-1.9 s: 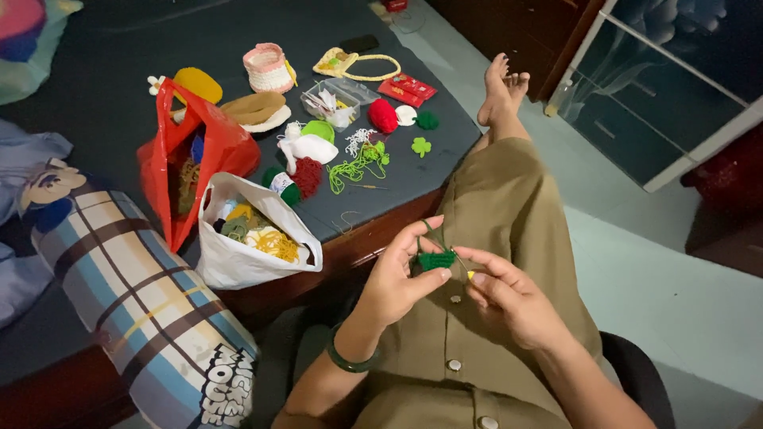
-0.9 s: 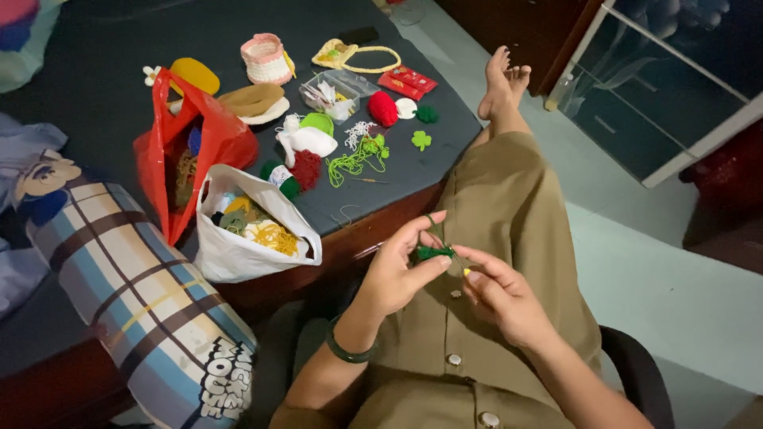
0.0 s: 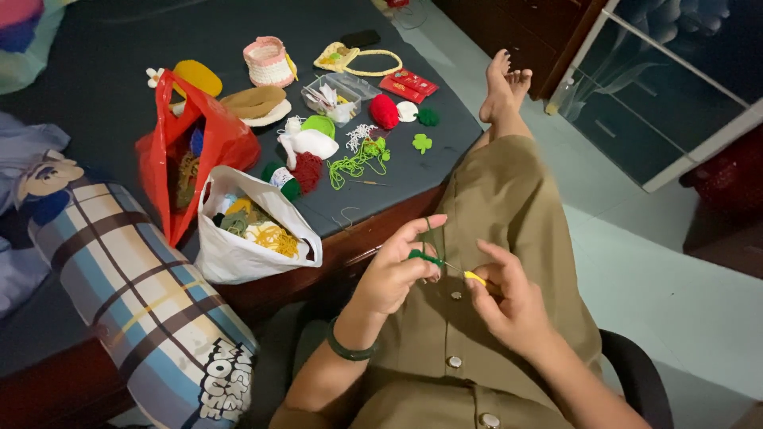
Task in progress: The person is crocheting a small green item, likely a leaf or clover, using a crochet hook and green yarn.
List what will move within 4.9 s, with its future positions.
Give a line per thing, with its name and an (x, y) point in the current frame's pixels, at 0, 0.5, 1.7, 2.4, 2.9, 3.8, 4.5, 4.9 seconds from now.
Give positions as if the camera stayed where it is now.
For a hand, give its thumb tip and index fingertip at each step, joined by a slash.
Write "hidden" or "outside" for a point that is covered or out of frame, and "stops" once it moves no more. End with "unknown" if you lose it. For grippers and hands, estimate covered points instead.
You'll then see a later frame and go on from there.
small dark green crochet piece: (424, 256) (424, 251) (438, 262) (434, 269) (433, 272) hidden (447, 259) (448, 263)
left hand: (433, 271)/(440, 220) (423, 261)/(442, 225) (449, 272)/(452, 233) (439, 272)/(450, 233) (441, 273)/(456, 238) (443, 266)/(462, 235) (449, 258)/(450, 225) (459, 273)/(441, 217)
right hand: (475, 285)/(481, 244) (475, 291)/(482, 246) (480, 274)/(466, 248) (487, 300)/(460, 268) (480, 295)/(459, 270) (474, 287)/(457, 263) (477, 285)/(465, 258) (478, 278)/(469, 261)

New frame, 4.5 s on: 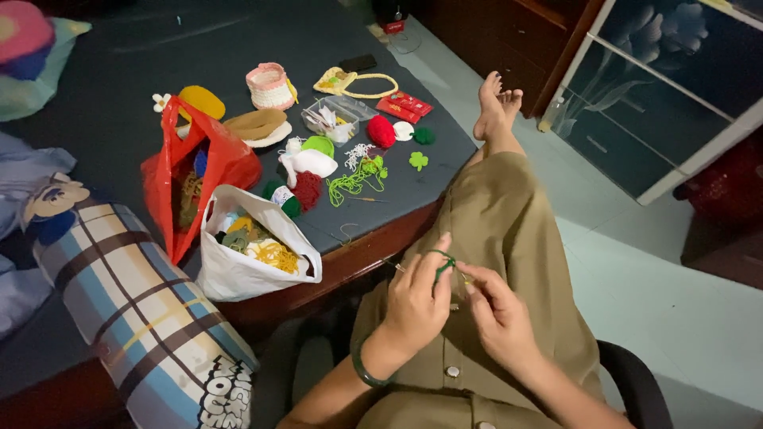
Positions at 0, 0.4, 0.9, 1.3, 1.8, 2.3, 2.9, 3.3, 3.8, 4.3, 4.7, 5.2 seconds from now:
small dark green crochet piece: (442, 269) (444, 274) (420, 272) (425, 273) (421, 269) (422, 267) (434, 277) (435, 280) (430, 284) (434, 288) (435, 283) (436, 276)
crochet hook with yellow handle: (466, 280) (468, 280) (452, 281) (463, 294) (459, 284) (459, 293) (467, 292) stops
left hand: (445, 269)/(445, 237) (455, 284)/(436, 230) (431, 280)/(421, 223) (436, 286)/(431, 225) (430, 286)/(437, 230) (423, 285)/(445, 239) (440, 288)/(443, 273) (442, 292)/(437, 281) (436, 290)/(451, 257) (436, 288)/(462, 258) (442, 278)/(459, 248) (443, 276)/(438, 241)
right hand: (473, 295)/(461, 269) (474, 289)/(465, 272) (474, 307)/(451, 276) (472, 300)/(453, 278) (477, 305)/(462, 282) (473, 306)/(459, 296) (478, 297)/(457, 276) (478, 298)/(459, 276) (491, 315)/(459, 288) (487, 314)/(460, 287) (480, 308)/(458, 277) (484, 310)/(456, 272)

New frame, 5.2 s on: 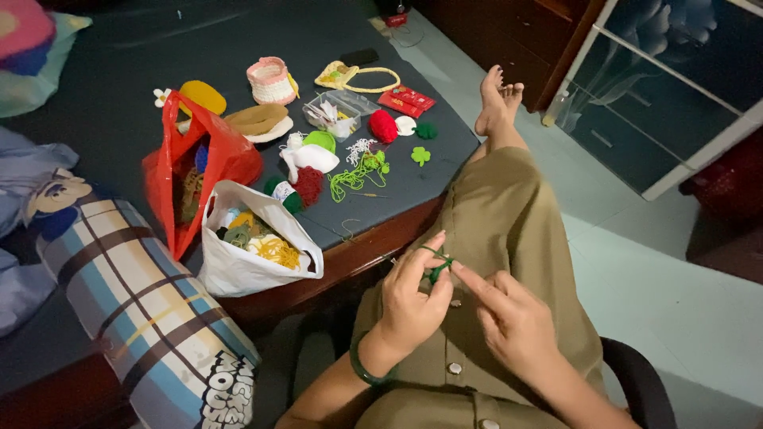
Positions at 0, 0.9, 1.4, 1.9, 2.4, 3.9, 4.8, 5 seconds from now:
right hand: (485, 307)/(457, 269) (479, 309)/(452, 277) (483, 305)/(459, 270) (490, 309)/(461, 272) (481, 308)/(457, 277) (491, 307)/(466, 283) (484, 308)/(464, 277) (485, 309)/(464, 277)

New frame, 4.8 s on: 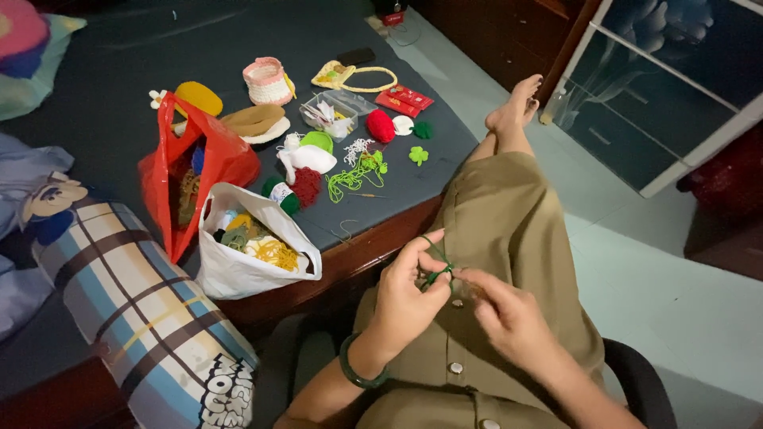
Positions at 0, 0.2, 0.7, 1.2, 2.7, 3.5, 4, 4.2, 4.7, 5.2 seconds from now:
small dark green crochet piece: (436, 276) (436, 275) (448, 279) (443, 277) (423, 268) (426, 265) (440, 276) (444, 278) (442, 280) (431, 280)
left hand: (444, 280)/(438, 241) (446, 280)/(439, 235) (454, 279)/(452, 244) (442, 280)/(427, 223) (432, 288)/(443, 237) (427, 283)/(448, 248) (453, 290)/(458, 248) (453, 295)/(460, 249) (441, 291)/(444, 272) (438, 285)/(452, 248)
right hand: (481, 307)/(461, 276) (482, 307)/(461, 275) (477, 291)/(468, 278) (479, 300)/(460, 273) (480, 308)/(470, 297) (479, 308)/(471, 309) (484, 291)/(462, 265) (483, 292)/(462, 276) (483, 297)/(460, 280) (492, 310)/(460, 283)

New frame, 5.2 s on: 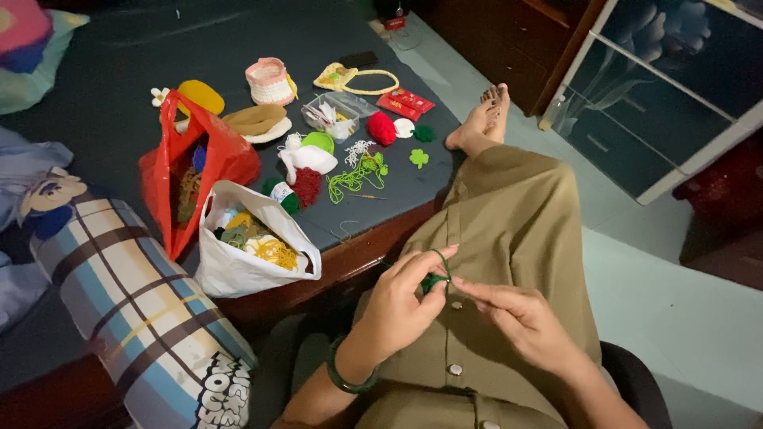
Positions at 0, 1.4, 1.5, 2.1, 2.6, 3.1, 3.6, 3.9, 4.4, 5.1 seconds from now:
small dark green crochet piece: (432, 282) (435, 273) (440, 274) (437, 276) (431, 275) stops
left hand: (439, 287)/(454, 250) (442, 274)/(440, 242) (445, 274)/(444, 261) (443, 286)/(436, 237) (436, 284)/(442, 238) (444, 293)/(450, 240) (428, 283)/(449, 246) (428, 284)/(449, 250) stops
right hand: (492, 313)/(461, 286) (475, 307)/(458, 278) (476, 307)/(459, 280) (478, 305)/(460, 275) (479, 306)/(457, 283) (480, 299)/(470, 278) (480, 310)/(462, 290) (476, 308)/(465, 307) (477, 302)/(461, 283) (479, 297)/(457, 272)

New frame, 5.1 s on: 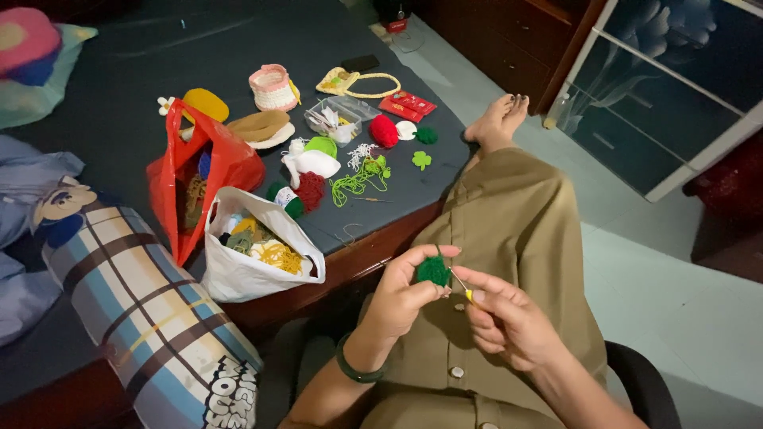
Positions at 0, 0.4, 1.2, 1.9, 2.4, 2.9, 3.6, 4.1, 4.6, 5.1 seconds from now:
small dark green crochet piece: (433, 272) (441, 280) (436, 287) (433, 290) (445, 286) (457, 282) (428, 273) (434, 277) (426, 271) (428, 270)
left hand: (433, 290)/(453, 253) (451, 296)/(464, 257) (437, 297)/(442, 276) (439, 298)/(454, 267) (451, 281)/(464, 256) (460, 282)/(458, 272) (429, 282)/(431, 263) (449, 294)/(449, 245) (440, 293)/(446, 248) (435, 289)/(449, 252)
right hand: (480, 298)/(457, 273) (481, 296)/(459, 276) (486, 308)/(464, 292) (492, 322)/(462, 294) (492, 312)/(472, 277) (483, 294)/(477, 274) (481, 311)/(454, 279) (480, 301)/(468, 281) (483, 310)/(466, 281) (481, 313)/(464, 296)

